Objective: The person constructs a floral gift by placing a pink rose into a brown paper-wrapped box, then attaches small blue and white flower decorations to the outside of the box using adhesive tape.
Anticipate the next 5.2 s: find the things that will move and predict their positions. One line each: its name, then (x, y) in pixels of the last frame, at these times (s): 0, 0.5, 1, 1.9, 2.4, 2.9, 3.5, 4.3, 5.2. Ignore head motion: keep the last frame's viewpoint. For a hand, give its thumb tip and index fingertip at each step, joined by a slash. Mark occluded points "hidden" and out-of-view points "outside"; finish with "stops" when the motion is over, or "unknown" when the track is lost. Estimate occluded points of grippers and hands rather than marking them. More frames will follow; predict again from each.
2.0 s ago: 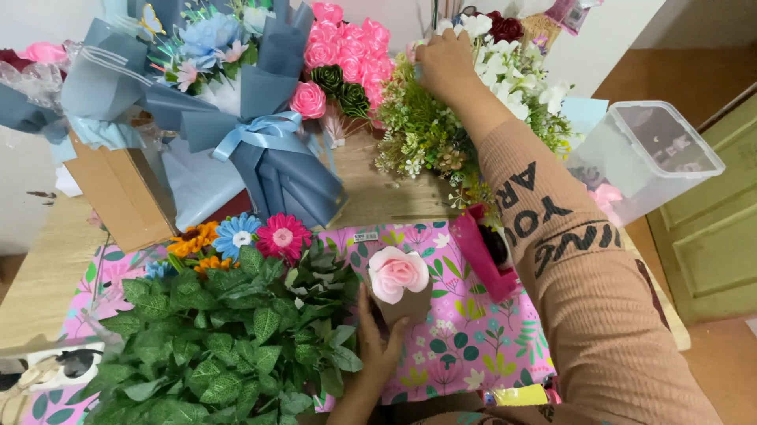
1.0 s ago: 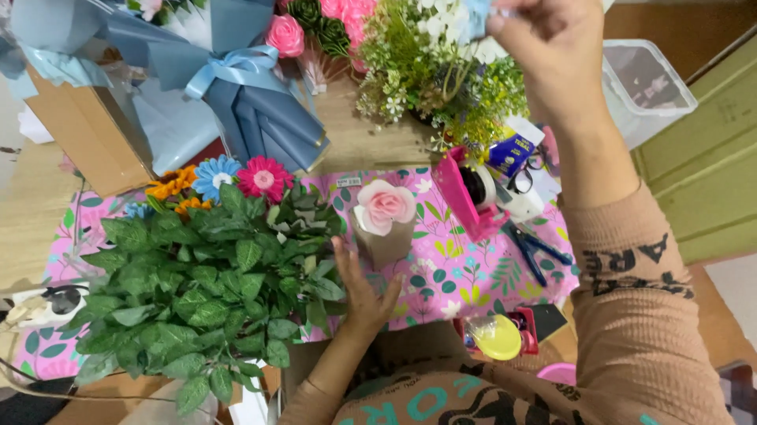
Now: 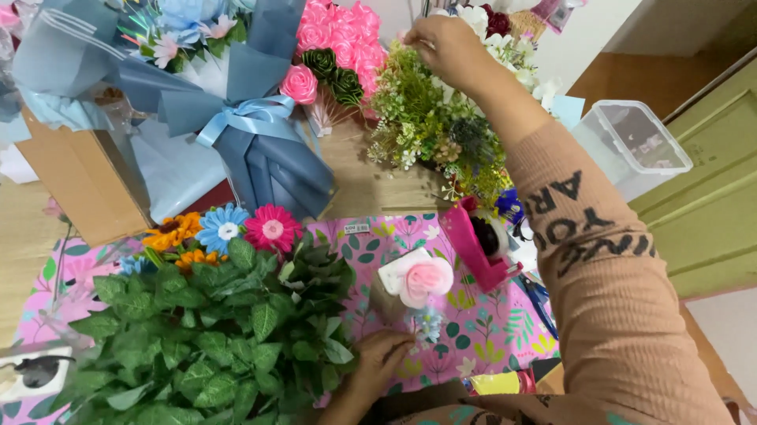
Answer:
light blue flower sprig: (427, 326) (428, 327) (428, 324) (414, 326) (379, 321) (389, 341) (412, 326) (373, 358) (362, 357)
thin wooden stick: hidden hidden hidden hidden hidden hidden hidden (457, 331) (424, 389)
left hand: (409, 345)/(414, 338) (412, 340)/(416, 336) (409, 338)/(411, 332) (409, 339)/(407, 329) (400, 340)/(389, 338) (419, 351)/(409, 369) (444, 358)/(448, 352) (402, 376)/(399, 377) (390, 374)/(389, 374)
right hand: (417, 46)/(411, 46) (453, 59)/(433, 63) (431, 78)/(436, 84) (477, 236)/(471, 228) (462, 324)/(457, 320) (487, 303)/(485, 293) (465, 299)/(465, 294) (465, 342)/(463, 331) (450, 406)/(446, 400)

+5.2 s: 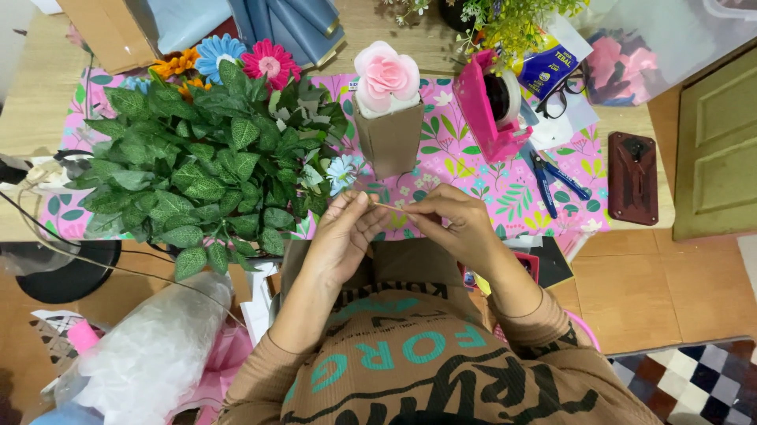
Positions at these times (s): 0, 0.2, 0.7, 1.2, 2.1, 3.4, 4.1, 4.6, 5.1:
light blue flower sprig: (337, 177) (335, 175) (325, 175) (340, 183) (360, 174) (296, 155) (290, 163) (392, 161) (487, 144)
thin wooden stick: (389, 207) (389, 206) (395, 209) (397, 216) (399, 217) (365, 205) (365, 212) (411, 220) (473, 214)
left hand: (363, 196)/(363, 197) (364, 196)/(361, 197) (379, 200)/(365, 197) (390, 208)/(376, 202) (406, 208)/(404, 211) (345, 187)/(345, 190) (346, 193)/(344, 199) (416, 209)/(412, 205) (480, 201)/(488, 194)
right hand: (407, 217)/(403, 209) (408, 215)/(404, 207) (413, 216)/(406, 210) (412, 223)/(399, 213) (412, 226)/(398, 228) (387, 216)/(375, 209) (383, 228)/(371, 212) (416, 230)/(406, 224) (469, 223)/(463, 216)

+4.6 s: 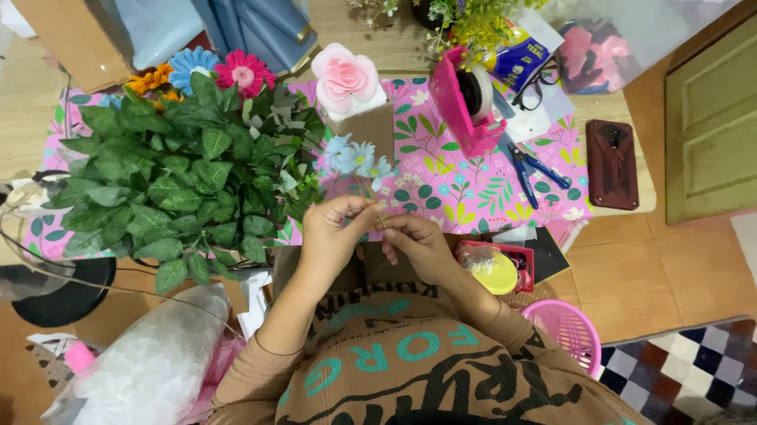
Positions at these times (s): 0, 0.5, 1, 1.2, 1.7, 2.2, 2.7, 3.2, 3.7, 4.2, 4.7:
light blue flower sprig: (358, 164) (450, 141) (462, 135) (444, 117) (464, 77) (465, 81) (460, 79) (458, 81) (461, 78) (466, 74) (470, 74)
thin wooden stick: (381, 221) (442, 211) (455, 195) (447, 176) (468, 135) (471, 139) (471, 138) (472, 138) (469, 139) stops
left hand: (383, 209)/(380, 205) (446, 197)/(452, 190) (460, 181)/(466, 176) (447, 166)/(450, 162) (468, 123)/(470, 118) stops
right hand: (389, 231)/(379, 225) (441, 220)/(434, 213) (452, 209)/(447, 202) (466, 188)/(462, 177) (490, 102)/(490, 107) (487, 100)/(488, 106) (495, 105)/(500, 110) (497, 129)/(502, 142) (493, 134)/(499, 138) (498, 137)/(502, 135) (503, 134)/(507, 136)

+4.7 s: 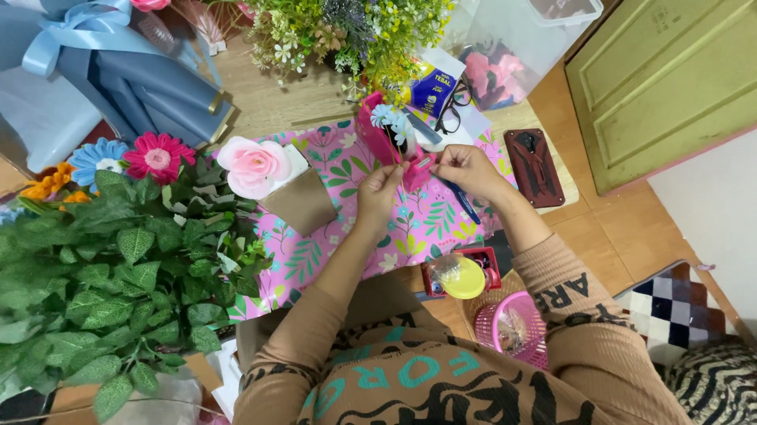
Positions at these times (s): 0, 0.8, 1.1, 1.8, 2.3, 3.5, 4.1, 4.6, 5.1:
light blue flower sprig: (389, 123) (384, 164) (364, 179) (369, 179) (385, 190) (338, 201) (370, 192) (367, 197) (387, 216)
thin wooden stick: (402, 185) (376, 237) (358, 261) hidden hidden hidden hidden hidden hidden
left hand: (398, 167)/(404, 165) (373, 220)/(376, 213) (355, 238)/(356, 229) (358, 244)/(357, 235) (374, 253)/(374, 242) (362, 255)/(361, 243) (359, 252)/(360, 240) (359, 258)/(359, 243) (356, 264)/(357, 251)
right hand: (432, 172)/(437, 172) (388, 230)/(388, 230) (375, 232)/(374, 236) (378, 237)/(375, 244) (390, 252)/(392, 259) (381, 263)/(387, 261) (372, 267)/(373, 265) (359, 262)/(359, 259) (356, 265)/(368, 260)

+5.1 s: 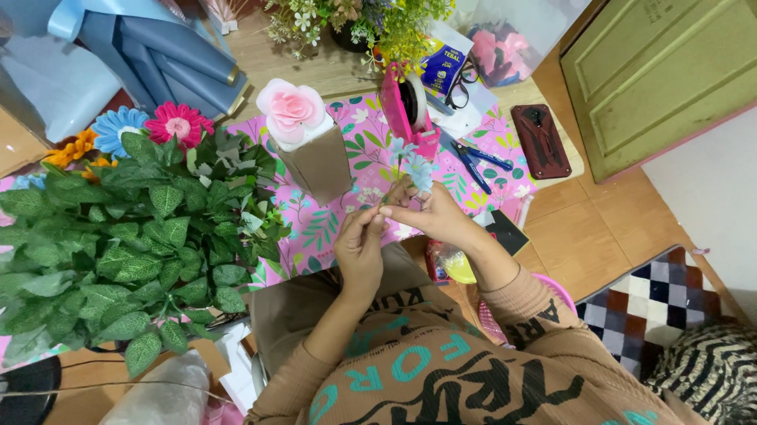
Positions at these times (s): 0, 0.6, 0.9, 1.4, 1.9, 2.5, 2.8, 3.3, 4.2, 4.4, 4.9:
light blue flower sprig: (410, 168) (435, 182) (441, 187) (413, 171) (419, 175) (397, 162) (371, 150) (358, 170) (361, 199) (357, 186) (344, 173)
left hand: (380, 216)/(381, 203) (394, 224)/(397, 218) (392, 227)/(386, 221) (398, 225)/(393, 220) (398, 225)/(401, 226) (399, 216)/(401, 213) (393, 207)/(397, 201) (389, 212)/(389, 210) (389, 211)/(394, 211) (385, 208)/(387, 208) (376, 211)/(385, 204)
right hand: (381, 215)/(392, 211) (394, 219)/(380, 224) (397, 227)/(388, 226) (392, 218)/(394, 213) (391, 225)/(395, 214) (401, 227)/(389, 183) (397, 222)/(389, 215) (388, 231)/(383, 225) (386, 228)/(383, 226) (380, 226)/(382, 224) (377, 231)/(374, 228)

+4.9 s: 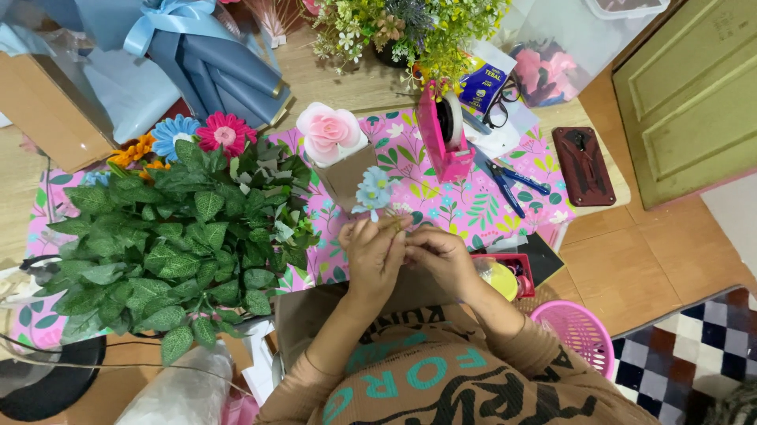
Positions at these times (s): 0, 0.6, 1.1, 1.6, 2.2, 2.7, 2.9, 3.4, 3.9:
light blue flower sprig: (373, 192) (379, 197) (383, 207) (392, 217) (363, 210) (361, 196) (358, 195) (355, 191) (362, 187)
left hand: (401, 233)/(411, 226) (405, 231)/(411, 225) (401, 239)/(406, 239) (397, 246)/(396, 242) (367, 229)/(373, 229) (370, 230)/(372, 233) (372, 231)/(374, 231) stops
right hand: (401, 251)/(399, 248) (398, 250)/(401, 250) (395, 254)/(399, 251) (389, 255)/(393, 253) (371, 238)/(372, 234) (369, 246)/(368, 240) (371, 244)/(368, 238) (370, 250)/(370, 242) (368, 249)/(367, 245)

